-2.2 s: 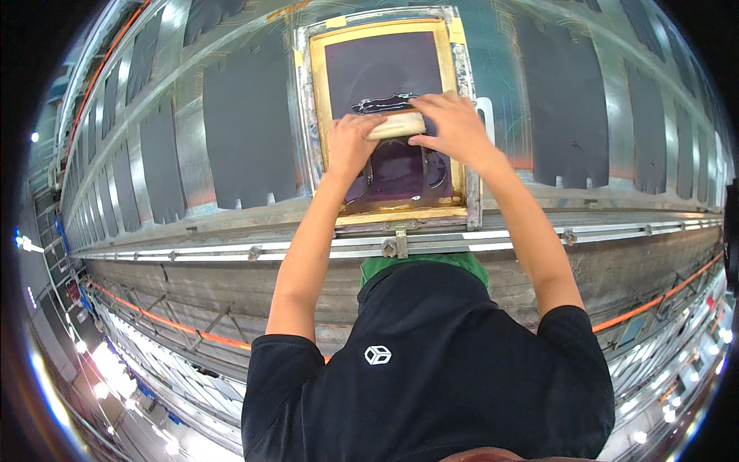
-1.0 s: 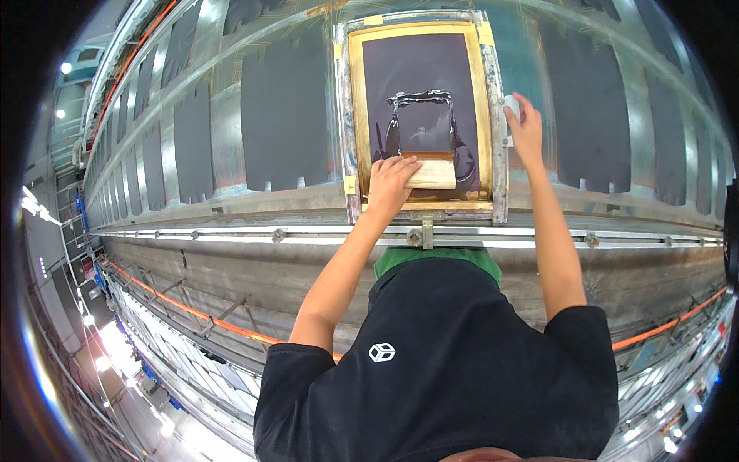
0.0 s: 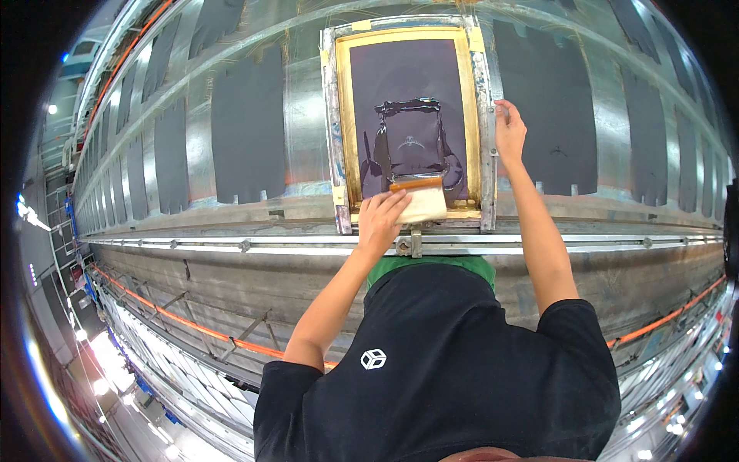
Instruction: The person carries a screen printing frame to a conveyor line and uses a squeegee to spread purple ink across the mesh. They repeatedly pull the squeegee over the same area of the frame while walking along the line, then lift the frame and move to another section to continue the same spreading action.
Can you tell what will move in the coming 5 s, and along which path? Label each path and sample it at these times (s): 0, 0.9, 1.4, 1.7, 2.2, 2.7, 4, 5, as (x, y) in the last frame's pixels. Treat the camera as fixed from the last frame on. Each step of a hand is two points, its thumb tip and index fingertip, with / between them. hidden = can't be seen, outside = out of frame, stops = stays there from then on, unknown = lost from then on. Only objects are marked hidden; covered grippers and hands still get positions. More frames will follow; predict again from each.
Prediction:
screen printing frame with yellow border: (409, 122) (407, 121) (407, 121) (407, 121) (367, 119) (270, 141) (253, 144) (274, 138)
wooden squeegee: (417, 201) (417, 179) (417, 164) (415, 181) (379, 193) (274, 200) (255, 154) (264, 200)
left hand: (396, 218)/(409, 196) (391, 186)/(405, 171) (390, 170)/(404, 158) (394, 193)/(406, 176) (362, 213)/(367, 190) (265, 217)/(265, 197) (247, 161)/(249, 150) (254, 218)/(253, 198)
right hand: (498, 108)/(497, 103) (442, 195)/(435, 175) (442, 179)/(437, 160) (499, 118)/(509, 103) (462, 85)/(463, 82) (331, 106)/(338, 103) (274, 159)/(265, 146) (324, 96)/(330, 93)

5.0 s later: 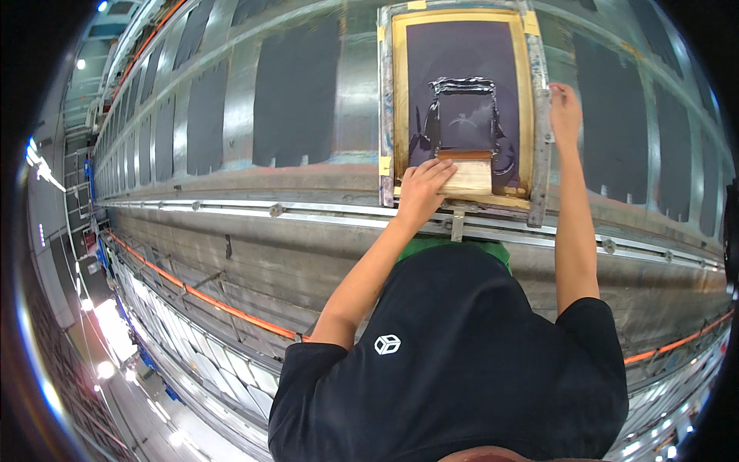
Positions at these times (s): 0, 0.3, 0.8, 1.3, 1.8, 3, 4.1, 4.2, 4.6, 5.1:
screen printing frame with yellow border: (463, 106) (362, 102) (313, 111) (303, 109) (303, 109) (291, 111) (210, 133) stops
wooden squeegee: (464, 173) (366, 166) (304, 176) (302, 117) (301, 143) (283, 169) (217, 143) (211, 134) (216, 158) (221, 167)
left hand: (438, 192)/(452, 168) (349, 190)/(354, 165) (291, 195)/(294, 173) (288, 128)/(293, 112) (289, 155)/(294, 138) (274, 187)/(274, 166) (211, 150)/(212, 141) (208, 140)/(209, 131) (211, 165)/(212, 155) (216, 174)/(217, 163)
right hand: (552, 88)/(550, 86) (449, 79)/(450, 76) (378, 87)/(382, 85) (309, 118)/(311, 95) (318, 154)/(311, 138) (345, 74)/(354, 72) (217, 141)/(220, 121) (217, 143)/(218, 127) (226, 165)/(222, 153) (230, 176)/(228, 163)

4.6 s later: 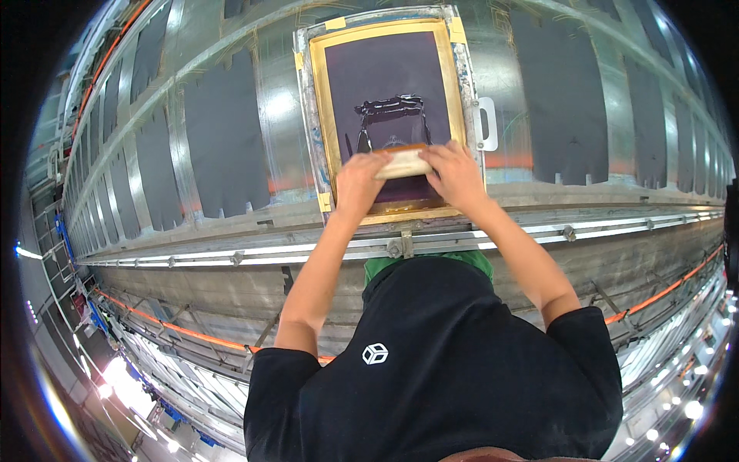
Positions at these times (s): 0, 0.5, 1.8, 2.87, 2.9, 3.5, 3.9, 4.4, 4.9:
screen printing frame with yellow border: (388, 118) (388, 118) (239, 151) (237, 153) (237, 153) (237, 153) (240, 154) (174, 178) (171, 184)
wooden squeegee: (401, 162) (400, 177) (256, 216) (242, 178) (238, 162) (255, 198) (249, 216) (186, 225) (185, 222)
left hand: (378, 175)/(389, 157) (382, 188)/(390, 171) (247, 233)/(245, 215) (232, 183)/(233, 170) (230, 174)/(230, 160) (244, 211)/(245, 195) (242, 229)/(240, 213) (184, 235)/(180, 223) (181, 231)/(180, 221)
right hand: (433, 174)/(423, 154) (426, 191)/(422, 171) (301, 115)/(305, 111) (260, 177)/(250, 164) (257, 166)/(248, 153) (308, 122)/(319, 107) (309, 100)/(313, 94) (208, 150)/(213, 145) (203, 163)/(207, 150)

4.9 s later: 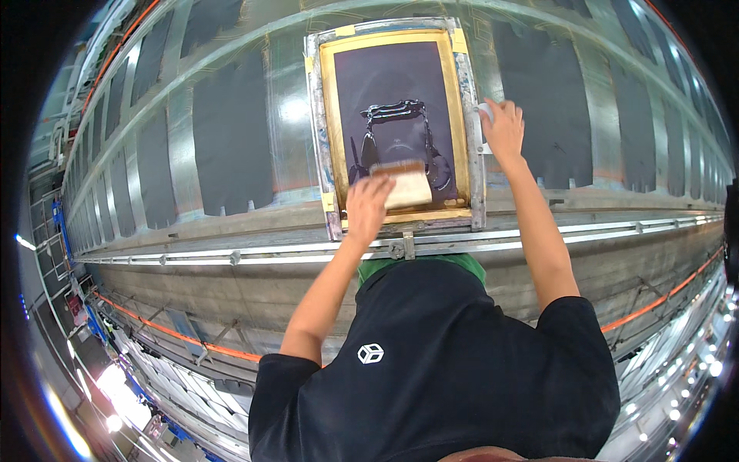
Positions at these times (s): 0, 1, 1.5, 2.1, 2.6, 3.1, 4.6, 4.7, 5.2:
screen printing frame with yellow border: (394, 125) (394, 125) (391, 121) (268, 139) (253, 149) (241, 154) (228, 148) (207, 157) (179, 176)
wooden squeegee: (402, 186) (404, 158) (403, 185) (282, 204) (256, 224) (246, 159) (228, 210) (209, 213) (181, 228)
left hand: (379, 201)/(391, 183) (382, 166)/(390, 153) (384, 200)/(394, 178) (273, 221)/(273, 200) (247, 239)/(247, 221) (237, 168)/(239, 155) (225, 227)/(220, 208) (207, 230)/(202, 212) (179, 241)/(174, 226)
right hand: (479, 113)/(485, 101) (428, 173)/(421, 155) (477, 99)/(478, 93) (338, 105)/(342, 101) (310, 120)/(316, 115) (263, 167)/(255, 150) (265, 112)/(268, 107) (235, 126)/(238, 119) (197, 159)/(199, 152)

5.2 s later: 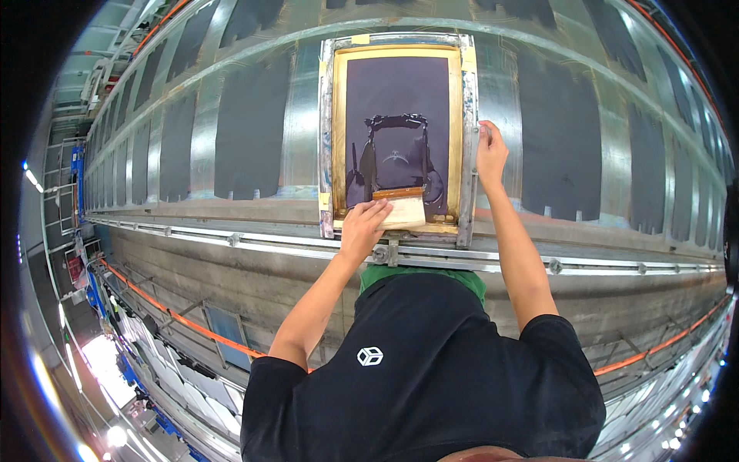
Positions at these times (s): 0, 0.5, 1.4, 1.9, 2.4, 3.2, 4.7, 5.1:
screen printing frame with yellow border: (398, 136) (400, 139) (400, 139) (403, 136) (281, 137) (245, 148) (271, 145) (208, 154)
wooden squeegee: (398, 210) (398, 148) (402, 182) (401, 199) (287, 199) (260, 164) (263, 200) (209, 201)
left hand: (380, 230)/(390, 204) (377, 157)/(387, 142) (385, 189)/(394, 177) (382, 214)/(393, 192) (275, 215)/(278, 195) (248, 174)/(252, 161) (253, 214)/(256, 196) (204, 215)/(202, 199)
right hand: (483, 129)/(482, 123) (429, 149)/(430, 128) (424, 197)/(420, 180) (487, 117)/(488, 113) (345, 113)/(350, 111) (261, 159)/(264, 135) (330, 115)/(336, 110) (244, 129)/(248, 125)

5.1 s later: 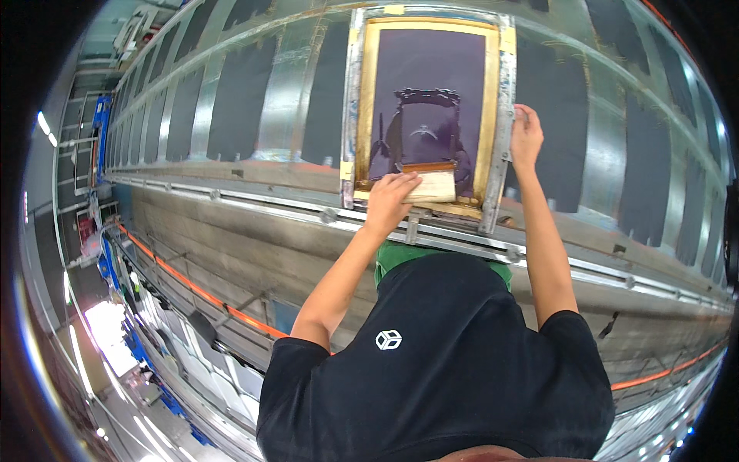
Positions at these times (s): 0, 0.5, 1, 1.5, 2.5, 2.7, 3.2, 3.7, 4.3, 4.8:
screen printing frame with yellow border: (428, 113) (370, 115) (362, 114) (362, 114) (366, 112) (304, 107) (264, 116) (255, 117) stops
wooden squeegee: (428, 184) (358, 192) (363, 112) (364, 118) (351, 173) (299, 166) (250, 168) (256, 134) (253, 123) (253, 161)
left hand: (406, 202)/(419, 177) (340, 208)/(349, 185) (348, 121)/(356, 107) (348, 125)/(355, 111) (335, 190)/(342, 167) (287, 183)/(290, 162) (240, 182)/(242, 164) (245, 143)/(250, 130) (244, 132)/(248, 120) (246, 169)/(250, 157)
right hand: (519, 109)/(517, 106) (453, 108)/(455, 105) (382, 123)/(382, 104) (385, 129)/(383, 112) (444, 89)/(447, 86) (369, 87)/(373, 83) (302, 101)/(305, 96) (260, 118)/(269, 97) (263, 130)/(261, 117) (260, 170)/(263, 154)

